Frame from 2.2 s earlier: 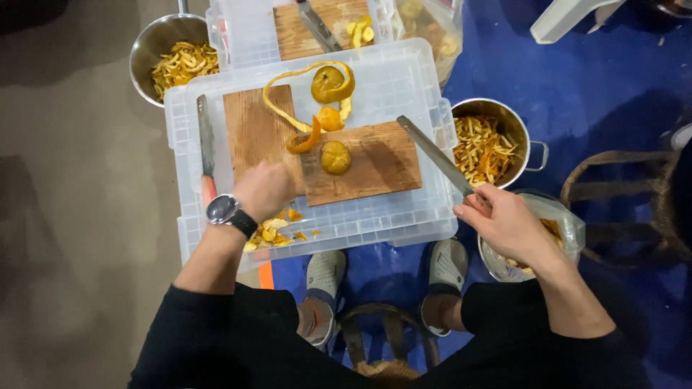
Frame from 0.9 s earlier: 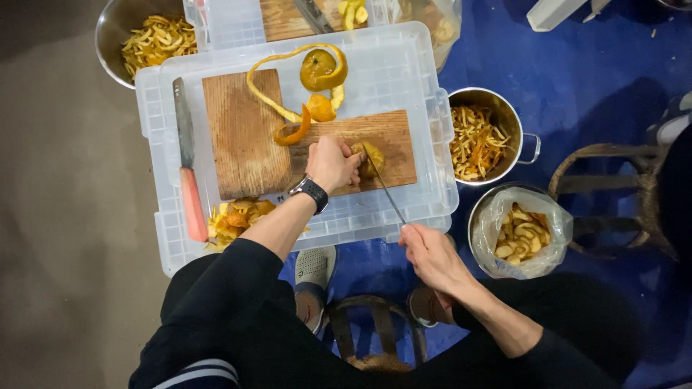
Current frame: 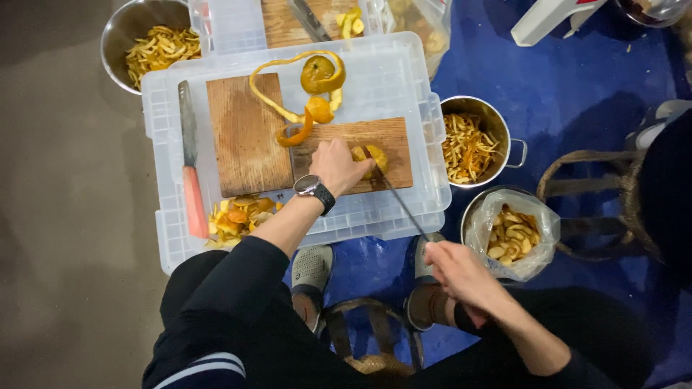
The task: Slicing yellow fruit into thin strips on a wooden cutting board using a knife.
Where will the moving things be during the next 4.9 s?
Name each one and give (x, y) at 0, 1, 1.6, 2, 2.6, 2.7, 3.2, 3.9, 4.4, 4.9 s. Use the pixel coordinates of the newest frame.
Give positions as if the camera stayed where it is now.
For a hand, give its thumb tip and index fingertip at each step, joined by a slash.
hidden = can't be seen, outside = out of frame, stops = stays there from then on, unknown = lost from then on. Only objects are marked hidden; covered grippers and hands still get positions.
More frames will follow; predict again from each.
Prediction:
knife with pink handle: (417, 227) (448, 216) (413, 199) (416, 198) (416, 200) (415, 201) (413, 206) (409, 204) (408, 204) (396, 186)
greenish-yellow citrus peel piece: (370, 160) (378, 143) (376, 151) (370, 146) (372, 152) (370, 153) (367, 150) stops
left hand: (370, 162)/(348, 161) (373, 154)/(369, 136) (382, 176)/(369, 128) (362, 158)/(361, 124) (371, 167)/(368, 142) (371, 166)/(367, 144) (367, 164)/(368, 157) (364, 160)/(366, 157) stops
right hand: (430, 246)/(425, 267) (453, 225)/(448, 246) (418, 208)/(410, 225) (419, 204)/(412, 222) (420, 207)/(414, 225) (418, 208)/(412, 226) (419, 213)/(414, 232) (415, 207)/(409, 231) (413, 209)/(407, 230) (403, 194)/(400, 218)

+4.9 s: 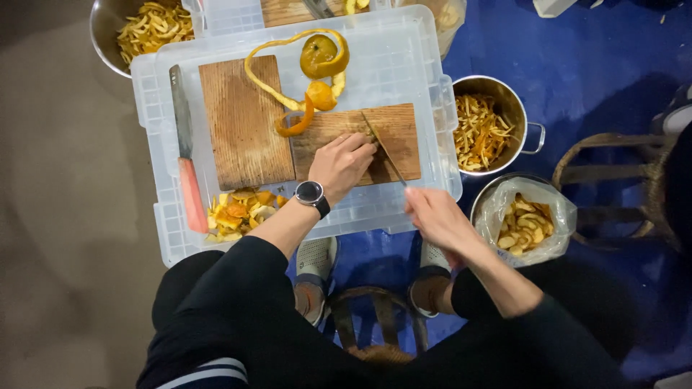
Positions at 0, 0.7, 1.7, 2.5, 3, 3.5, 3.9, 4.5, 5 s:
knife with pink handle: (403, 183) (406, 194) (406, 197) (409, 204) (408, 204) (399, 191) (409, 191) (427, 181) (414, 198)
greenish-yellow citrus peel piece: (371, 142) (377, 140) (373, 139) (374, 138) (373, 142) (370, 138) (387, 129) (395, 131) (395, 131)
left hand: (373, 153)/(369, 154) (374, 154)/(373, 151) (370, 154)/(369, 153) (370, 153)/(370, 153) (366, 153)/(363, 158) (367, 154)/(364, 156) (370, 155)/(369, 153) (386, 147)/(384, 144) (316, 104)/(309, 86)
right hand: (411, 192)/(407, 216) (413, 200)/(408, 229) (412, 207)/(408, 233) (413, 210)/(413, 235) (415, 213)/(415, 238) (407, 200)/(407, 224) (416, 204)/(412, 228) (432, 186)/(427, 206) (412, 206)/(416, 223)

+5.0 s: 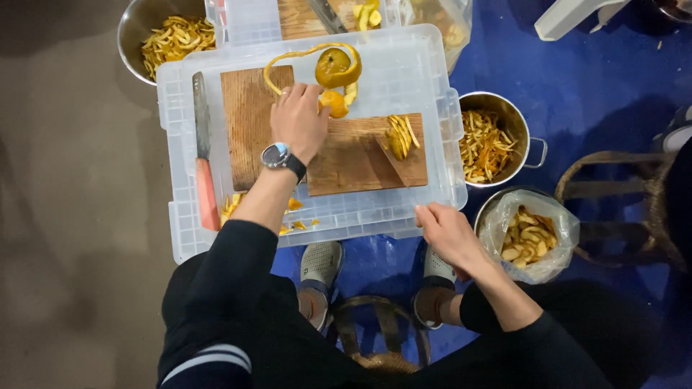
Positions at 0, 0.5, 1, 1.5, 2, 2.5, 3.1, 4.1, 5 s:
knife with pink handle: (417, 201) (414, 202) (417, 199) (414, 208) (414, 208) (408, 205) (390, 223) (392, 244) (412, 236)
round orange-yellow citrus peel piece: (334, 104) (335, 104) (335, 102) (336, 101) (331, 97) (360, 160) (360, 161) (360, 166) (371, 170)
left hand: (326, 111)/(320, 94) (331, 107)/(321, 94) (390, 134)/(364, 105) (345, 111)/(322, 101) (328, 109)/(323, 84) (368, 167)/(357, 156) (354, 166)/(345, 166) (352, 166)/(344, 159) (369, 174)/(363, 164)
right hand: (416, 208)/(418, 226) (411, 213)/(427, 235) (416, 217)/(431, 231) (412, 212)/(407, 232) (413, 212)/(407, 232) (411, 211)/(402, 231) (391, 229)/(384, 250) (400, 256)/(394, 282) (417, 248)/(412, 271)

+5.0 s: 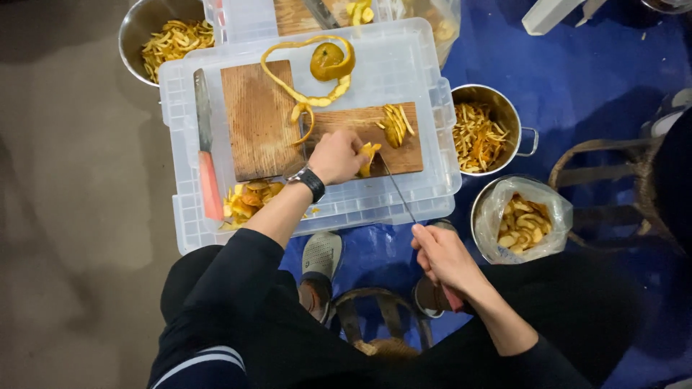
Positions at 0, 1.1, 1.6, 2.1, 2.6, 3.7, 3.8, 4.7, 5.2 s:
knife with pink handle: (411, 216) (396, 209) (384, 185) (393, 192) (390, 204) (431, 158) (431, 164) (465, 168) (550, 161)
greenish-yellow citrus peel piece: (396, 124) (396, 124) (396, 124) (396, 124) (396, 124) (396, 124) (396, 124) (449, 102) hidden
round orange-yellow citrus peel piece: (369, 157) (367, 151) (367, 149) (366, 151) (368, 145) (375, 138) (381, 138) (453, 96) hidden
left hand: (367, 159)/(362, 152) (362, 153)/(356, 151) (360, 154)/(357, 152) (365, 155)/(363, 154) (354, 149)/(354, 151) (363, 138)/(365, 139) (373, 135)/(368, 131) (450, 89)/(433, 99) (498, 85)/(487, 86)
right hand: (416, 228)/(412, 251) (400, 212)/(394, 233) (383, 188)/(387, 213) (396, 195)/(390, 220) (394, 211)/(393, 232) (429, 167)/(425, 189) (429, 177)/(425, 197) (473, 159)/(454, 188) (562, 156)/(536, 172)

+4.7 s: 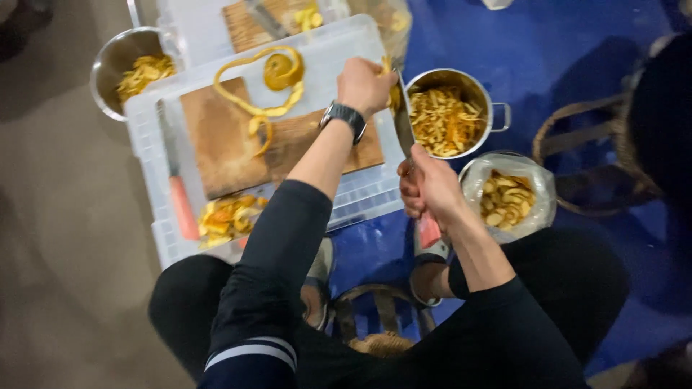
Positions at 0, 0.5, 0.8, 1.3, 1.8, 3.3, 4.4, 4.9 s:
knife with pink handle: (410, 151) (496, 132) (443, 135) (453, 131) (450, 132) (418, 157) (352, 198) (343, 189)
curled orange peel strip: (264, 133) (264, 133) (264, 133) (264, 133) (264, 133) (318, 138) (317, 143) (300, 173)
left hand: (392, 76)/(373, 88) (443, 64)/(435, 66) (358, 126)/(365, 117) (404, 116)/(399, 119) (325, 113)/(327, 89) (309, 136)/(322, 119) (306, 152)/(302, 146) (306, 163)/(306, 157)
right hand: (416, 142)/(403, 173) (508, 125)/(484, 145) (447, 135)/(435, 157) (454, 139)/(445, 161) (448, 140)/(443, 163) (416, 170)/(428, 191) (357, 204)/(377, 220) (347, 199)/(367, 214)

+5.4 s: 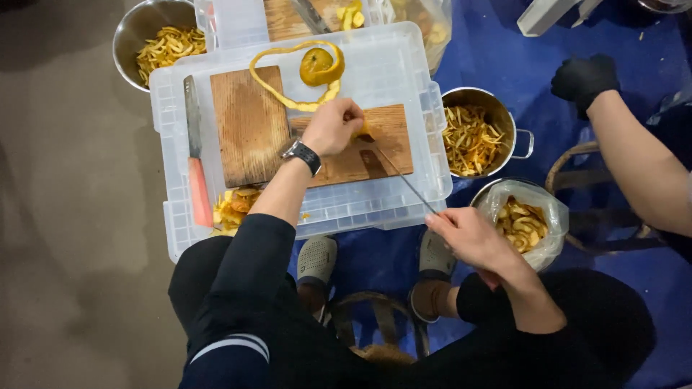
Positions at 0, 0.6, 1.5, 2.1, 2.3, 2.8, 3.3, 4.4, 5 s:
knife with pink handle: (428, 207) (426, 205) (427, 202) (416, 219) (416, 221) (415, 220) (415, 220) (392, 206) (377, 193)
curled orange peel strip: (360, 129) (373, 135) (366, 152) (347, 153) (347, 153) (357, 165) (349, 156) stops
left hand: (363, 122)/(364, 116) (371, 130)/(368, 129) (350, 155)/(361, 149) (341, 169)/(354, 162) (350, 167)/(351, 164) (355, 170)/(354, 157) (356, 167)/(354, 161) (351, 170)/(348, 166) (352, 170)/(346, 168)
right hand: (427, 217)/(453, 240) (423, 213)/(436, 240) (426, 209)/(430, 233) (417, 229)/(420, 252) (417, 229)/(417, 250) (416, 228)/(418, 252) (417, 229)/(418, 252) (394, 209)/(402, 232) (378, 192)/(394, 217)

